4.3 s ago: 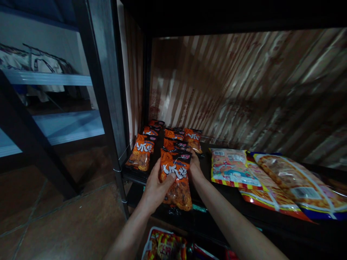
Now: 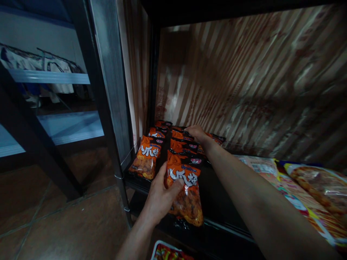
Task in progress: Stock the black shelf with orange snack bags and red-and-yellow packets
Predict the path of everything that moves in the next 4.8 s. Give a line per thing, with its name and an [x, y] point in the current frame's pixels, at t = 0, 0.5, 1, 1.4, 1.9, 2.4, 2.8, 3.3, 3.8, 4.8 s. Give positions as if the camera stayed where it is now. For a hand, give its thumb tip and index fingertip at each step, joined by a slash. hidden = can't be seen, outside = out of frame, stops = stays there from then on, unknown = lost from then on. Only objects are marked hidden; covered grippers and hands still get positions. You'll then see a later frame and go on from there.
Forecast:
orange snack bag: [184, 188] [184, 186] [183, 186] [182, 186] [175, 182] [175, 180] [154, 162] [149, 160] [151, 162] [151, 162]
left hand: [182, 179]/[173, 161] [182, 176]/[172, 159] [181, 177]/[172, 160] [181, 179]/[171, 160] [174, 178]/[165, 159] [172, 178]/[160, 158] [146, 168]/[142, 153] [144, 168]/[138, 152] [148, 168]/[138, 152] [149, 168]/[139, 151]

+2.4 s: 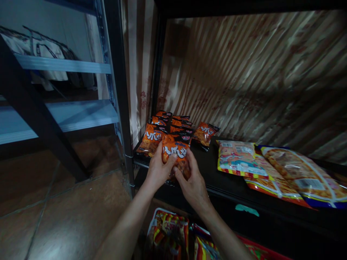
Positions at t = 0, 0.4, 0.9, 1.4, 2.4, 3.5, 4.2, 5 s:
orange snack bag: [176, 156] [159, 144] [154, 143] [156, 144] [156, 145] [157, 142] stops
left hand: [174, 154]/[164, 141] [153, 147]/[149, 137] [151, 148]/[144, 137] [154, 148]/[144, 137] [154, 148]/[145, 136] [150, 145]/[147, 136] [150, 146]/[149, 134] [150, 150]/[146, 140]
right hand: [175, 167]/[186, 149] [159, 151]/[170, 135] [154, 150]/[164, 137] [156, 152]/[167, 139] [155, 153]/[164, 139] [155, 151]/[165, 137] [155, 149]/[162, 137] [149, 131]/[149, 124]

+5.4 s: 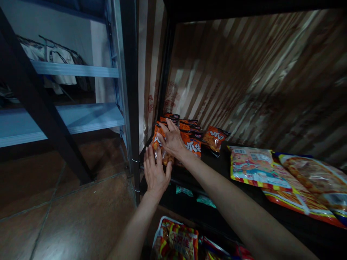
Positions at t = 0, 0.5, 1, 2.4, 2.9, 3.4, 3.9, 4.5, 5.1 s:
left hand: [168, 162]/[159, 148] [168, 160]/[159, 145] [170, 162]/[158, 145] [167, 160]/[161, 144] [179, 174]/[173, 153] [178, 173]/[170, 155] [166, 163]/[159, 148] [166, 161]/[160, 147] [166, 159]/[164, 145]

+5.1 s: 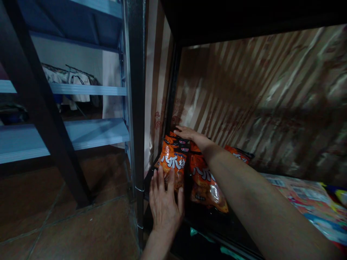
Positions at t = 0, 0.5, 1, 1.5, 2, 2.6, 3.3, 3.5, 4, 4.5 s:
left hand: [175, 188]/[172, 169] [176, 187]/[172, 168] [177, 190]/[174, 170] [181, 203]/[179, 184] [167, 195]/[171, 180] [173, 178]/[158, 164] [174, 174]/[160, 162] [173, 174]/[158, 161] [194, 204]/[190, 184] [225, 220]/[221, 195]

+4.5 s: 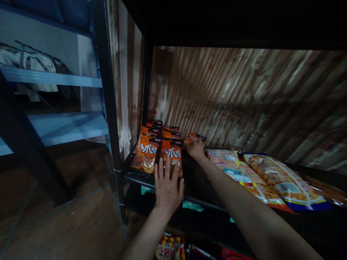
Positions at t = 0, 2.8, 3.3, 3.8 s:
orange snack bag: [194, 142] [202, 139] [173, 157] [171, 160]
left hand: [180, 179]/[179, 164] [173, 174]/[174, 158] [167, 180]/[169, 164] [165, 182]/[171, 167]
right hand: [186, 141]/[190, 136] [202, 126]/[203, 120] [176, 144]/[178, 136] [171, 146]/[174, 139]

